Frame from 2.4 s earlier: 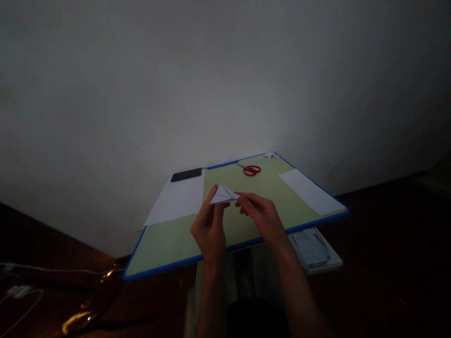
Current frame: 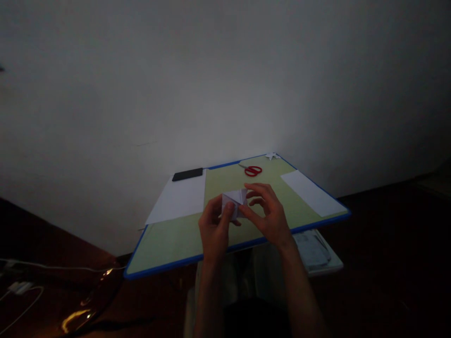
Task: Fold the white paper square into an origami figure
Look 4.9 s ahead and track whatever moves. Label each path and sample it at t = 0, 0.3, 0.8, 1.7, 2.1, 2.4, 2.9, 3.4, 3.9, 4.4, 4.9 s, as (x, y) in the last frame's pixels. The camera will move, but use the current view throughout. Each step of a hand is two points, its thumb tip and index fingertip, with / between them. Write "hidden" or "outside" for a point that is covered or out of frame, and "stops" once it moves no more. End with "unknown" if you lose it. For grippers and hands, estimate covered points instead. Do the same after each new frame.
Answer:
white folded origami paper: (235, 203) (238, 202) (234, 209) (238, 218) (240, 216) (246, 224) stops
left hand: (234, 204)/(229, 197) (237, 204)/(232, 200) (236, 206)/(231, 206) (244, 215)/(235, 199) (248, 215)/(235, 195) (248, 214)/(246, 208) (253, 219)/(249, 209) (252, 215)/(251, 210) (251, 218)/(249, 208) stops
right hand: (241, 207)/(245, 186) (240, 207)/(245, 185) (245, 204)/(242, 192) (249, 212)/(243, 211) (253, 209)/(247, 210) (250, 210)/(243, 211) (249, 210)/(244, 208) (249, 206)/(243, 206) stops

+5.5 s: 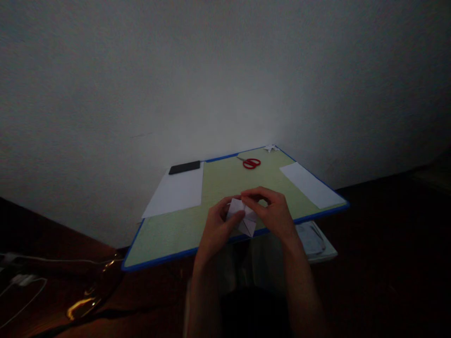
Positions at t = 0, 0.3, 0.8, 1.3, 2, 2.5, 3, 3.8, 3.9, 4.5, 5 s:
white folded origami paper: (241, 217) (240, 218) (239, 215) (239, 219) (237, 200) (231, 196) (232, 203) (229, 194) (229, 195) (226, 198) (231, 200)
left hand: (248, 212)/(244, 200) (247, 211)/(240, 197) (247, 209)/(236, 198) (246, 212)/(235, 200) (239, 205)/(231, 194) (234, 198)/(218, 186) (239, 206)/(224, 188) (240, 203)/(231, 194) (239, 204)/(229, 192) (235, 199)/(221, 192) (238, 202)/(226, 207)
right hand: (243, 198)/(241, 196) (241, 201)/(239, 196) (241, 204)/(241, 204) (241, 204)/(242, 208) (244, 193)/(246, 195) (240, 198)/(248, 202) (249, 205)/(242, 197) (246, 200)/(237, 191) (245, 201)/(235, 194) (242, 203)/(237, 202) (242, 197)/(245, 197)

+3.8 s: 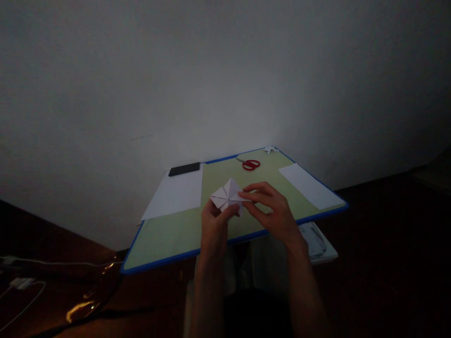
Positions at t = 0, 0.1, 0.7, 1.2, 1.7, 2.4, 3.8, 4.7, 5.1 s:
white folded origami paper: (230, 196) (229, 196) (226, 200) (231, 202) (233, 205) (234, 208) (236, 215) stops
left hand: (240, 205)/(231, 195) (240, 206)/(229, 194) (235, 201)/(221, 194) (238, 204)/(226, 209) (245, 210)/(233, 202) (243, 205)/(233, 204) (243, 212)/(238, 208) stops
right hand: (247, 202)/(237, 193) (245, 202)/(236, 196) (242, 205)/(237, 204) (242, 198)/(245, 199) (245, 199)/(248, 200) (244, 200)/(248, 201) (243, 206)/(242, 204) (244, 202)/(244, 210) (241, 205)/(242, 206)

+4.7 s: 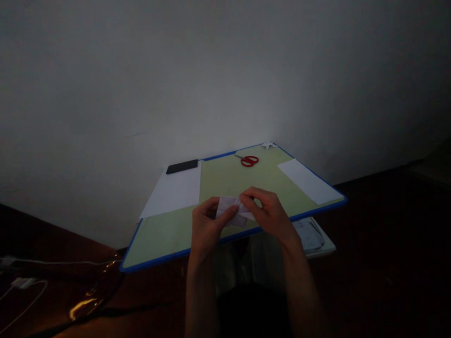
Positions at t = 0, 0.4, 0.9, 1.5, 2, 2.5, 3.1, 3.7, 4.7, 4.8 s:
white folded origami paper: (234, 211) (232, 211) (233, 211) (232, 191) (233, 196) (233, 203) (233, 204) (233, 201) (239, 206) (239, 206)
left hand: (239, 207)/(233, 204) (240, 206)/(235, 205) (239, 208)/(233, 204) (231, 199)/(222, 188) (236, 202)/(226, 191) (242, 207)/(231, 191) (240, 205)/(210, 180) (242, 202)/(238, 198) (244, 202)/(240, 193) (246, 203)/(240, 193)
right hand: (241, 198)/(240, 206) (238, 201)/(238, 203) (240, 198)/(238, 206) (244, 189)/(248, 187) (240, 206)/(241, 188) (241, 198)/(241, 182) (244, 197)/(247, 191) (245, 200)/(242, 200) (245, 197)/(243, 191) (245, 198)/(243, 191)

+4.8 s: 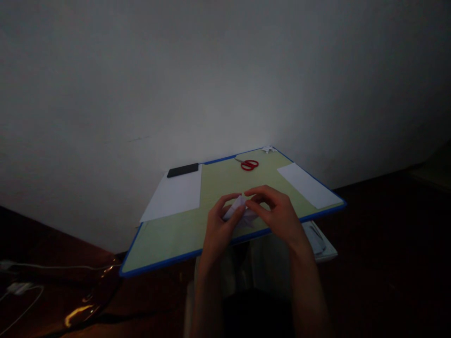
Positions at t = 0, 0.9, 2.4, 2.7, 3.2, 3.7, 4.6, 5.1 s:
white folded origami paper: (240, 210) (240, 215) (243, 205) (236, 202) (233, 200) (232, 200) (233, 202) (242, 217)
left hand: (247, 207)/(242, 197) (246, 208)/(240, 200) (253, 215)/(242, 195) (243, 207)/(222, 186) (238, 203)/(223, 191) (237, 202)/(222, 191) (230, 202)/(225, 190) (243, 212)/(239, 206)
right hand: (247, 202)/(245, 195) (244, 202)/(244, 202) (249, 193)/(253, 198) (247, 196)/(248, 199) (244, 195)/(247, 201) (243, 201)/(239, 198) (247, 200)/(239, 202) (245, 206)/(241, 201)

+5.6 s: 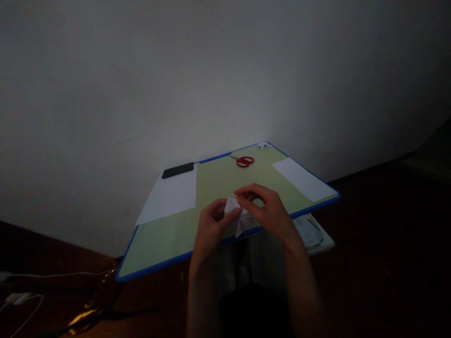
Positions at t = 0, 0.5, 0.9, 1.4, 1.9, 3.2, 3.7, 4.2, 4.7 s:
right hand: (239, 200)/(235, 195) (239, 198)/(235, 194) (239, 198)/(236, 195) (238, 199)/(237, 195) (243, 201)/(239, 196) (241, 198)/(239, 202) (240, 199)/(242, 202) (240, 202)/(239, 204) (238, 203)/(239, 210)

